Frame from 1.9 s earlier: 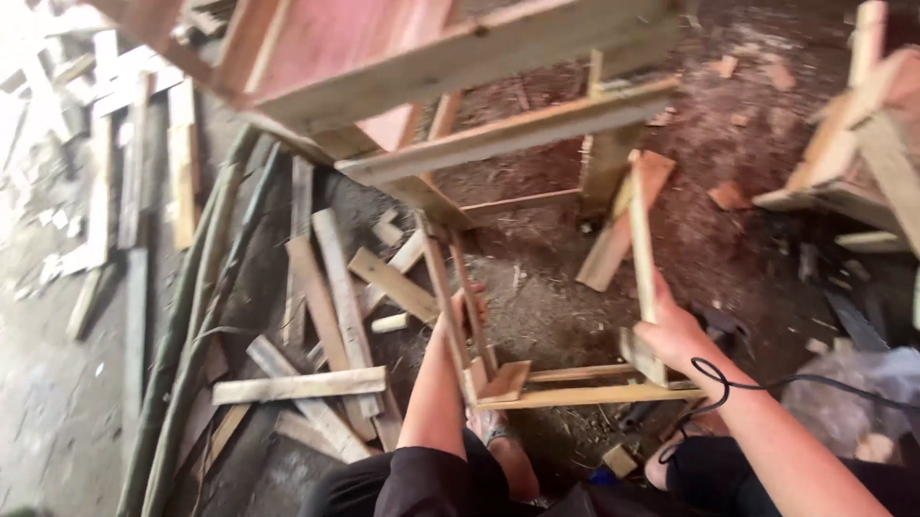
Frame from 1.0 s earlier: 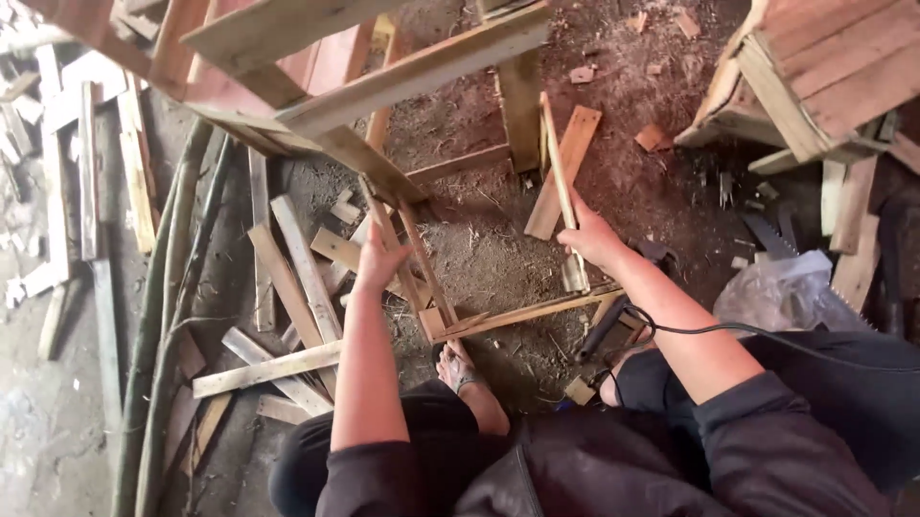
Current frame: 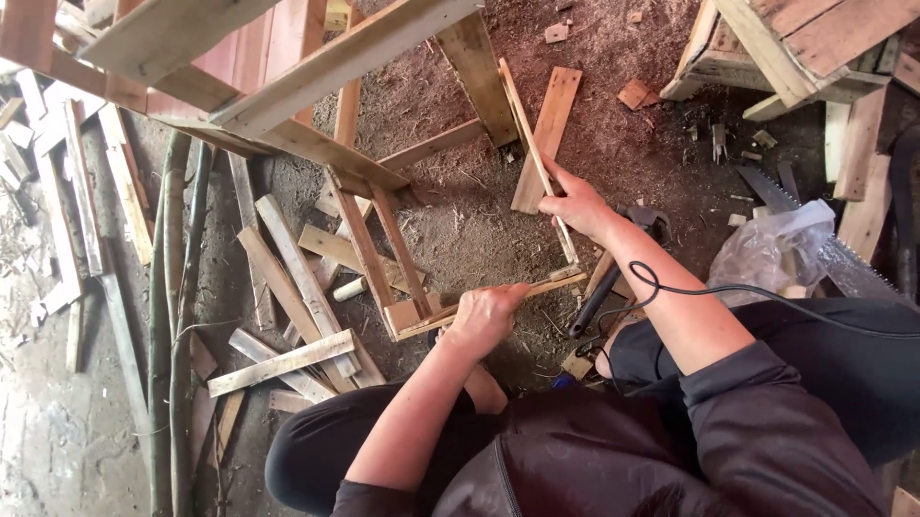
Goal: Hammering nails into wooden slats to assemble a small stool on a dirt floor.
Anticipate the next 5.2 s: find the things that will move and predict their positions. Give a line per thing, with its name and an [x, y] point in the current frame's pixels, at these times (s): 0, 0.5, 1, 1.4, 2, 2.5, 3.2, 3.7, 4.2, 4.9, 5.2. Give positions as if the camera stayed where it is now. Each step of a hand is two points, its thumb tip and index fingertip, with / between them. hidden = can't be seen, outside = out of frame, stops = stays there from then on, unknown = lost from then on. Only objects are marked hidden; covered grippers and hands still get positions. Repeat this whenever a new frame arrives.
partly built wooden chair frame: [431, 180] [427, 180] [419, 177] [430, 165] [429, 162] [422, 152] [409, 166] [406, 166] [414, 157] [410, 156] [418, 154]
left hand: [507, 298]/[520, 299] [503, 299]/[514, 300] [502, 296]/[513, 291] [527, 291]/[526, 266] [535, 294]/[542, 262] [523, 286]/[538, 259] [525, 281]/[535, 256] [527, 283]/[534, 257] [533, 279]/[535, 240] [543, 284]/[543, 252] [550, 280]/[553, 256]
right hand: [536, 207]/[535, 155] [535, 211]/[533, 159] [527, 211]/[524, 156] [529, 203]/[531, 155] [524, 205]/[526, 158] [516, 195]/[519, 148] [560, 216]/[549, 212] [578, 263]/[556, 235] [575, 259]/[549, 222] stops

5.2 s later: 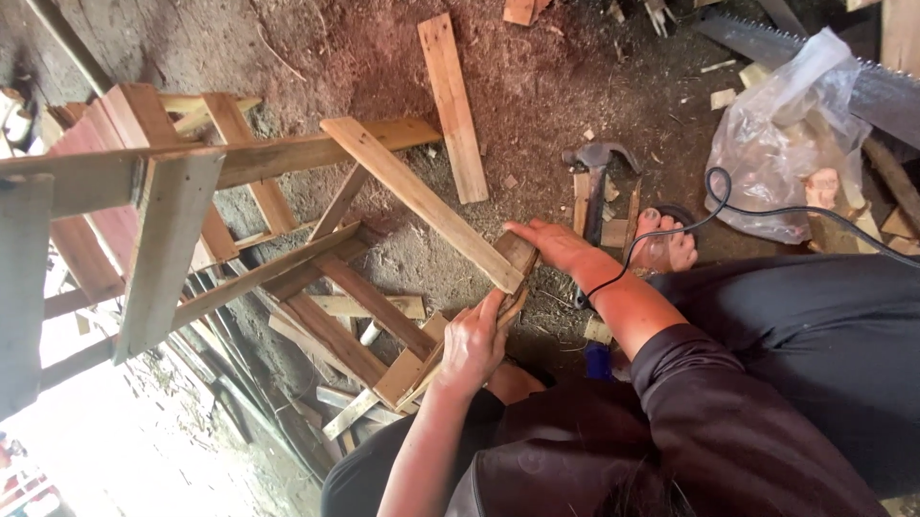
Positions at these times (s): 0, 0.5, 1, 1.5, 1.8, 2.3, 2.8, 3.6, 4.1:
partly built wooden chair frame: [331, 244] [325, 246] [317, 252] [321, 247] [324, 248] [333, 240] [332, 244] [342, 286] [373, 383]
left hand: [508, 323]/[502, 296] [517, 316]/[486, 279] [520, 313]/[495, 281] [517, 304]/[499, 279] [523, 312]/[498, 274] [518, 329]/[510, 276] [517, 314]/[508, 278] [449, 341]/[424, 291] [274, 380]/[236, 333]
right hand: [548, 254]/[508, 225] [546, 250]/[508, 225] [550, 251]/[509, 229] [549, 246]/[506, 225] [544, 245]/[507, 225] [549, 243]/[512, 226] [551, 239]/[510, 221] [533, 257]/[502, 218] [516, 287]/[463, 227]

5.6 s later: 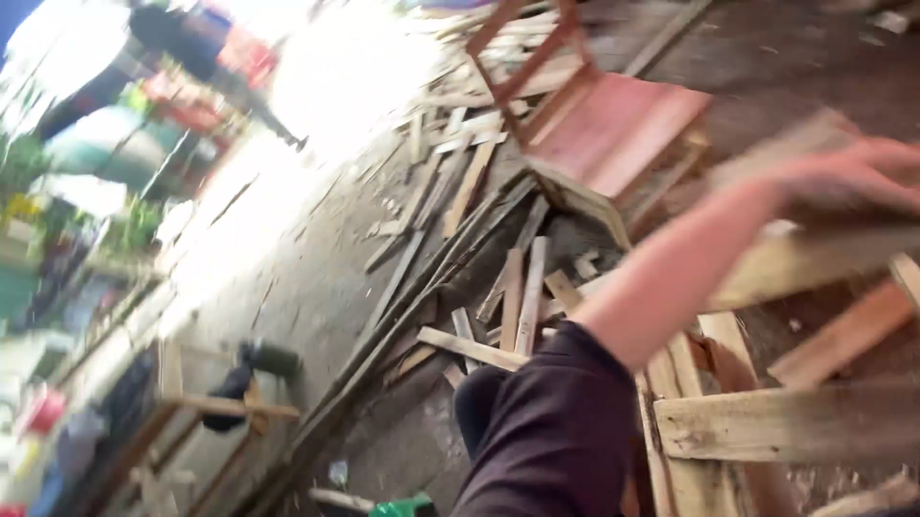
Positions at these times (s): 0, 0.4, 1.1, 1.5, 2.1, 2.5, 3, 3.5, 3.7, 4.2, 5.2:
partly built wooden chair frame: [762, 337] [725, 279] [774, 280] [766, 272] [719, 265] [731, 283] [741, 283] [733, 287] [727, 285] [726, 286] [779, 290]
left hand: [883, 204]/[900, 189] [810, 207]/[839, 198] [889, 271]/outside [879, 295]/[915, 306] [875, 291]/outside [644, 404]/[650, 392] [654, 402]/[658, 410] [662, 394]/[666, 400] [668, 398]/[670, 403] [680, 403]/[677, 403] [705, 404]/[714, 394]

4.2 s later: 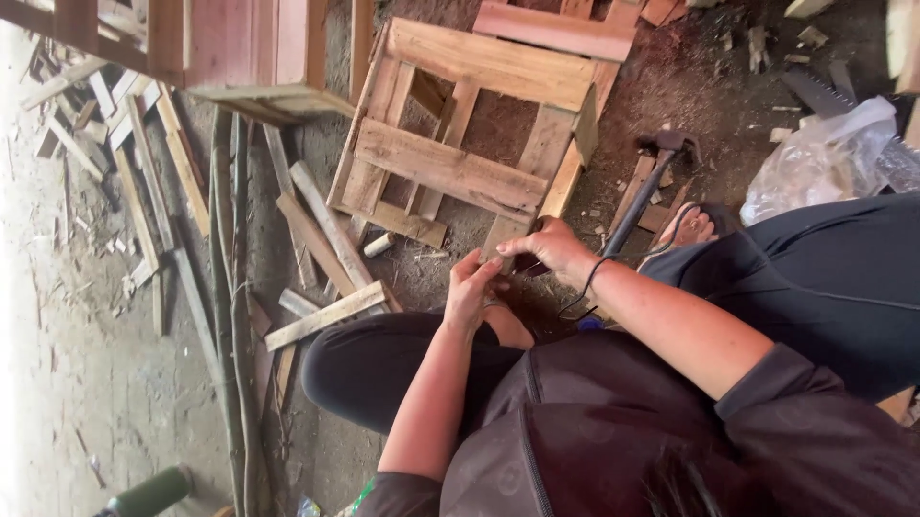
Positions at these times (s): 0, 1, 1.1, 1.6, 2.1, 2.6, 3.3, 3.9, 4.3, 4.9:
partly built wooden chair frame: [474, 136] [507, 115] [499, 114] [491, 127] [485, 120] [479, 114] [494, 111] [491, 115] stops
left hand: [500, 257]/[499, 258] [512, 247]/[515, 234] [512, 248]/[513, 234] [508, 253]/[506, 235] [501, 260]/[499, 241] [490, 261]/[490, 241] [492, 258]/[496, 235] [500, 262]/[504, 242] [500, 257]/[500, 248] [511, 258]/[510, 248]
right hand: [500, 248]/[519, 236] [502, 232]/[527, 218] [511, 230]/[531, 213] [566, 252]/[554, 231] [574, 253]/[554, 235] [612, 38]/[591, 49] [579, 29]/[558, 57] [561, 55]/[559, 81] [565, 61]/[565, 71] [596, 74]/[588, 67]

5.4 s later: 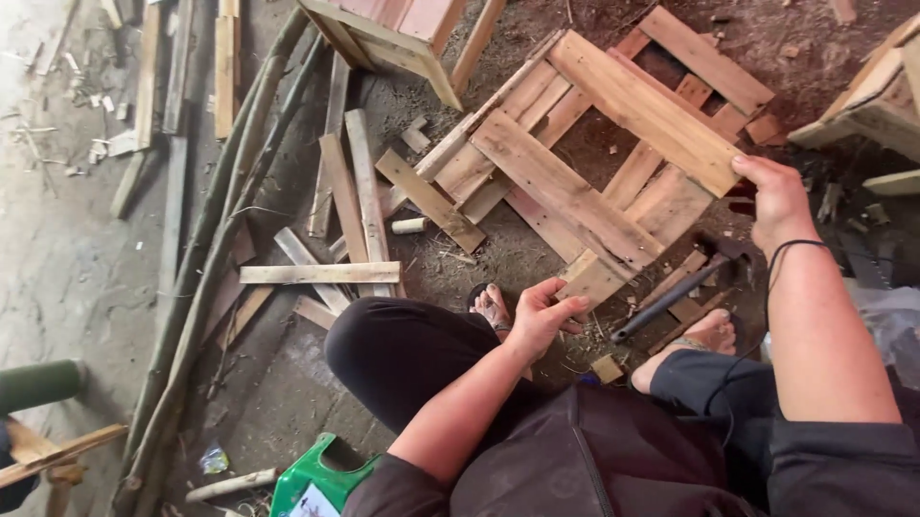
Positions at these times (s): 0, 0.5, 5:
right hand: [746, 161]/[735, 161] [872, 227]/[885, 189] [865, 381]/[909, 390]

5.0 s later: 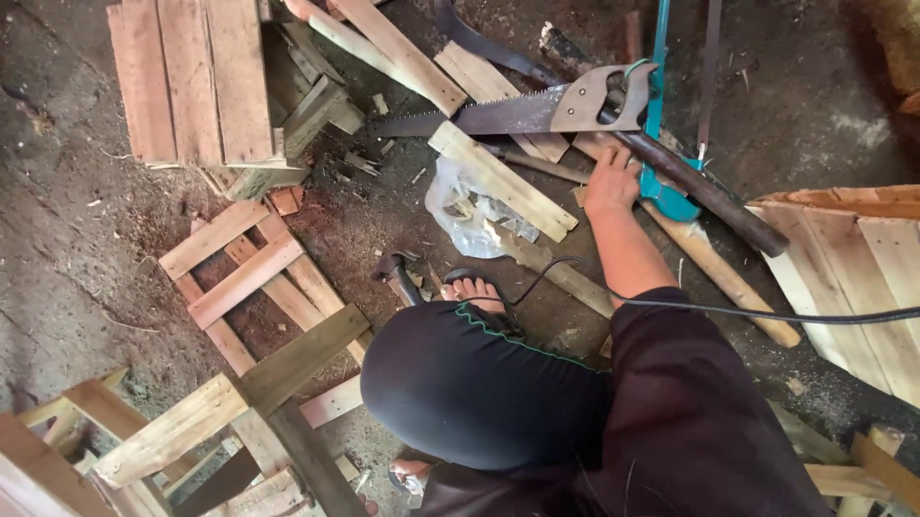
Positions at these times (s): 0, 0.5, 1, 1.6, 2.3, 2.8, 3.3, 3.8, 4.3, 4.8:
partly built wooden chair frame: hidden [225, 415] [263, 397] [250, 405] [275, 397] [325, 353] [297, 426] [291, 394] [311, 335] [272, 373]
short pale wooden slat: [584, 197] [561, 218] [390, 285] [477, 373] stops
short brown wooden plank: hidden hidden [323, 448] [323, 448] [323, 448] [323, 448] [323, 448] [323, 448] [313, 438] outside
right hand: [602, 172]/[617, 148] [564, 228]/[570, 207] [415, 284]/[383, 302] [369, 448]/[376, 430] [392, 430]/[385, 412] [443, 376]/[431, 348] [383, 464]/[364, 429] [388, 441]/[363, 397] [420, 413]/[407, 374] [382, 412]/[373, 404]

